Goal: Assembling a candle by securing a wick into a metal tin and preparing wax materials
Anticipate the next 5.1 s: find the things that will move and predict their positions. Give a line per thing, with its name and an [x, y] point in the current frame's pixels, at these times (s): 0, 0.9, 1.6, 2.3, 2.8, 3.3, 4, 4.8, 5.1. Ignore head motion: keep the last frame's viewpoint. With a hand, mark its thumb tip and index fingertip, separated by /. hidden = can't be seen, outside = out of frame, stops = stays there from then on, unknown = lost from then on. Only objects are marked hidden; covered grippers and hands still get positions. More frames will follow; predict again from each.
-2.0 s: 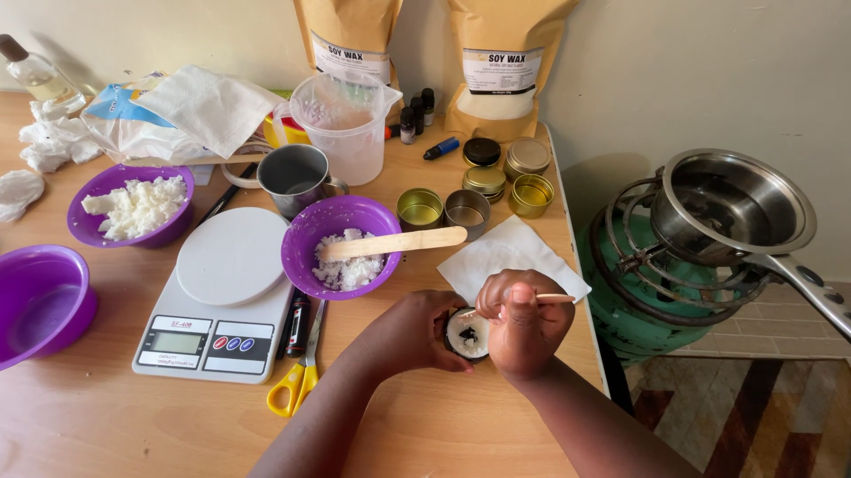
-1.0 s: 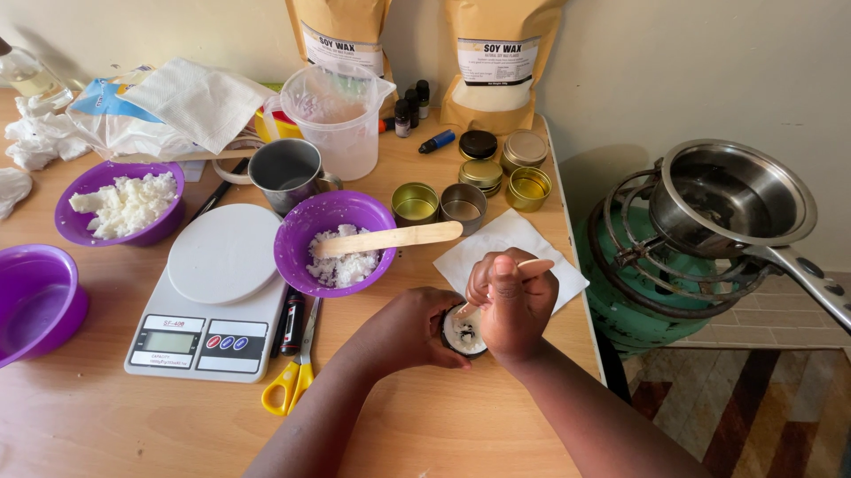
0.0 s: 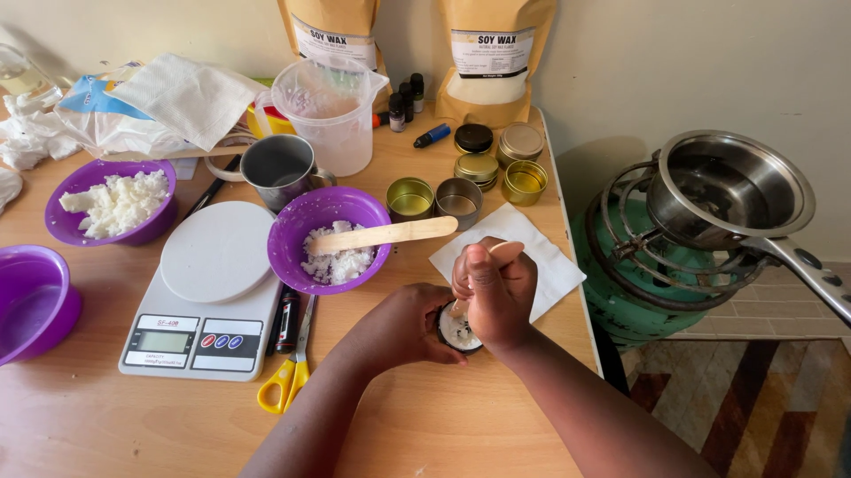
flat wooden craft stick: [485, 279] [528, 277] [515, 288] [502, 284] [484, 278] [492, 286] [516, 283] [499, 278] [494, 276]
right hand: [477, 243]/[478, 280] [547, 233]/[526, 281] [521, 257]/[506, 299] [498, 255]/[495, 293] [465, 253]/[474, 289] [476, 284]/[488, 315] [523, 253]/[508, 294] [499, 247]/[495, 286] [489, 242]/[490, 280]

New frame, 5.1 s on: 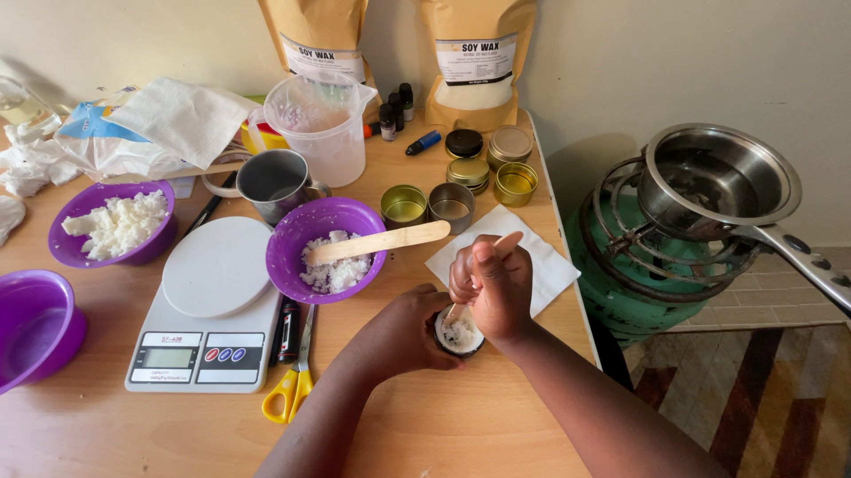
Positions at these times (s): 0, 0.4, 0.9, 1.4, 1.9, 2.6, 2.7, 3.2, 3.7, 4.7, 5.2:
flat wooden craft stick: [485, 276] [477, 293] [504, 287] [500, 298] [487, 291] [454, 281] [456, 276] [471, 306] [504, 290] [484, 282] [473, 276]
left hand: [459, 367]/[456, 316] [453, 369]/[454, 314] [452, 368]/[465, 295] [452, 367]/[461, 306] [452, 365]/[461, 308] [453, 370]/[453, 322] [453, 368]/[456, 322] [450, 366]/[451, 303] [450, 364]/[459, 301] stops
right hand: [478, 243]/[481, 281] [465, 291]/[478, 317] [514, 262]/[513, 300] [491, 288]/[498, 318] [469, 277]/[480, 311] [427, 263]/[446, 297] [427, 258]/[449, 292] [434, 314]/[471, 338] [486, 271]/[504, 310] [460, 267]/[476, 302] [448, 264]/[469, 296]

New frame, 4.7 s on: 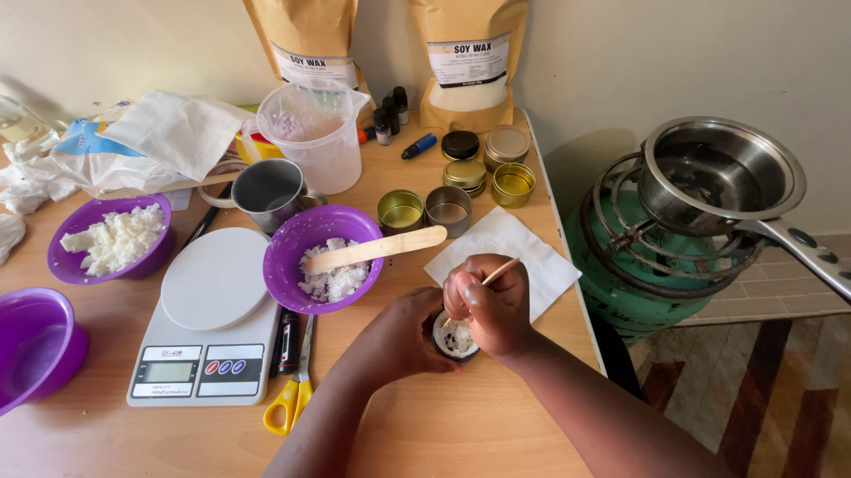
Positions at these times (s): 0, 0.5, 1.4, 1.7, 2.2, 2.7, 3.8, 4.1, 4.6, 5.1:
flat wooden craft stick: [481, 287] [471, 280] [502, 298] [498, 298] [481, 292] [467, 283] [495, 303] [489, 309] [464, 303] [456, 284]
right hand: [457, 272]/[475, 307] [446, 270]/[467, 301] [481, 278]/[497, 314] [473, 282]/[490, 317] [455, 278]/[471, 316] [443, 270]/[463, 301] [471, 292]/[492, 323] [461, 297]/[481, 331] [431, 298]/[458, 329] [428, 282]/[456, 310]

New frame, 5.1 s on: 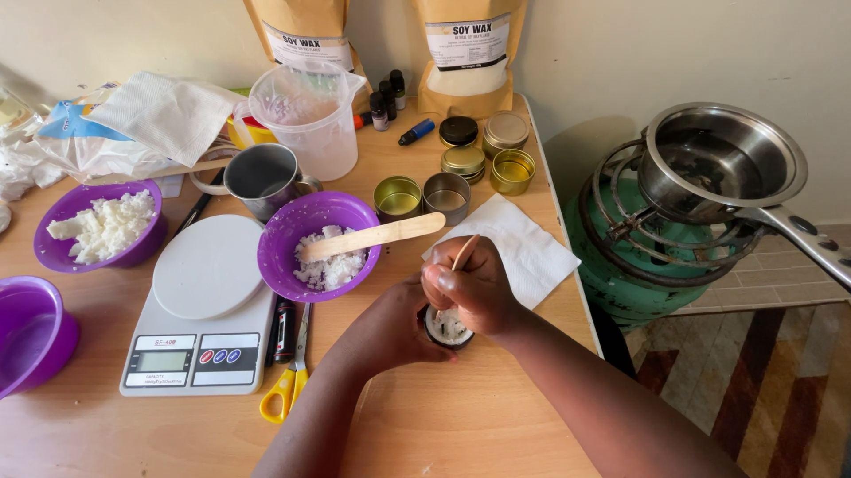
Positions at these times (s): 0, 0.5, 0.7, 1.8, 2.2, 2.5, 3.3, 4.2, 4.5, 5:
flat wooden craft stick: [453, 271] [466, 303] [483, 296] [489, 288] [467, 286] [462, 271] [474, 323] [500, 289] [485, 286] [471, 272]
left hand: [453, 357]/[451, 301] [452, 364]/[447, 301] [446, 366]/[454, 293] [455, 362]/[456, 295] [455, 360]/[451, 304] [455, 360]/[453, 303] [452, 378]/[451, 293] [452, 362]/[448, 300] stops
right hand: [425, 268]/[453, 297] [427, 307]/[466, 327] [453, 296]/[480, 324] [465, 272]/[480, 306] [442, 273]/[462, 307] [438, 263]/[462, 294] [435, 332]/[465, 350] [474, 276]/[489, 306] [458, 273]/[476, 307] [446, 265]/[472, 291]

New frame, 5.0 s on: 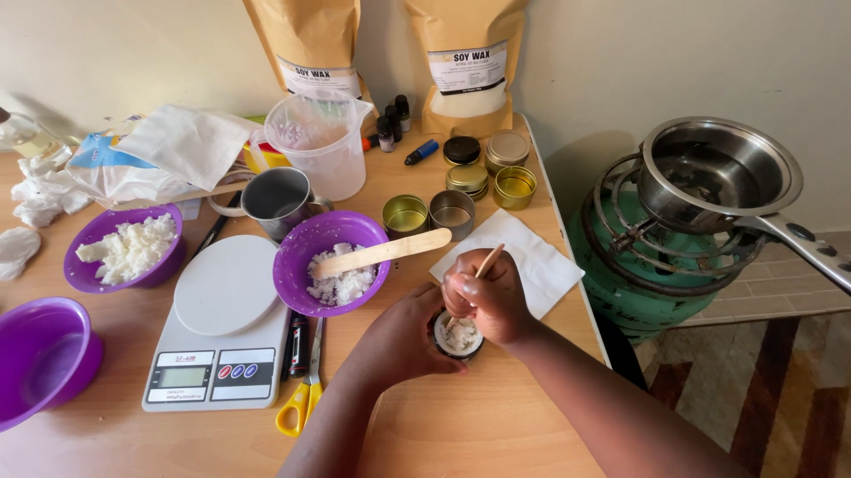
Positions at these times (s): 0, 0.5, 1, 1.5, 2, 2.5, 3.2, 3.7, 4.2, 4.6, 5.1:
flat wooden craft stick: [475, 283] [512, 287] [514, 289] [502, 302] [495, 301] [479, 301] [503, 294] [506, 294] [502, 294] [482, 305] [498, 307]
left hand: [463, 372]/[453, 311] [448, 368]/[462, 302] stops
right hand: [451, 277]/[477, 301] [491, 275]/[514, 308] [496, 275]/[515, 310] [475, 292]/[494, 322] [467, 289]/[488, 319] [445, 312]/[478, 326] [489, 298]/[509, 316] [489, 297]/[512, 314] [481, 297]/[506, 313] [450, 307]/[479, 329] [466, 295]/[489, 325]

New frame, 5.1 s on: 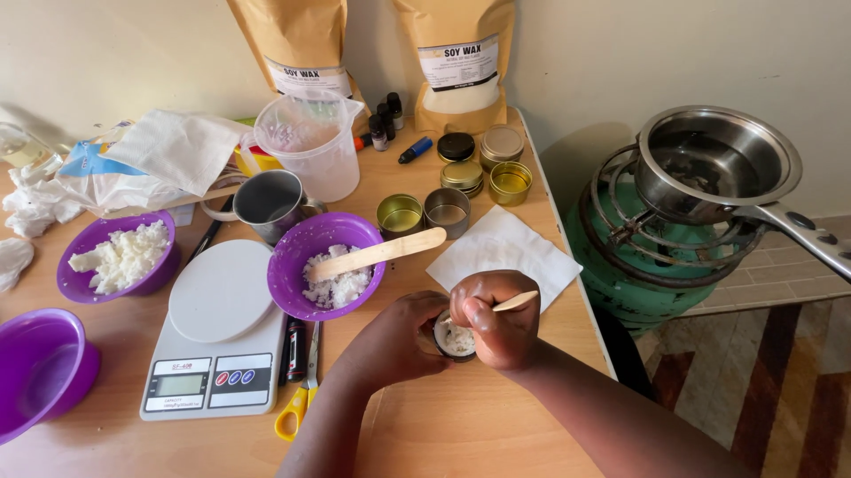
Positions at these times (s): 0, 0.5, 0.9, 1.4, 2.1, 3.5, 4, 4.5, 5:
small black tin with white wax: [456, 335] [458, 333] [457, 330] [458, 328] [445, 337] [456, 329] [458, 329] [406, 296] [314, 254]
flat wooden craft stick: [493, 308] [469, 274] [498, 286] [506, 289] [467, 319] [479, 294] [511, 282] [489, 316] [384, 293]
left hand: [449, 366]/[459, 314] [451, 366]/[451, 321] [453, 369]/[458, 288] [460, 364]/[456, 303] [464, 360]/[446, 313] [463, 363]/[446, 304] [450, 366]/[454, 299] [408, 321]/[408, 259] [304, 267]/[305, 224]
right hand: [460, 297]/[485, 326] [444, 272]/[470, 296] [482, 277]/[502, 304] [484, 271]/[500, 308] [431, 323]/[466, 340] [457, 292]/[481, 314] [508, 257]/[524, 290] [480, 339]/[484, 349] [374, 298]/[357, 275]

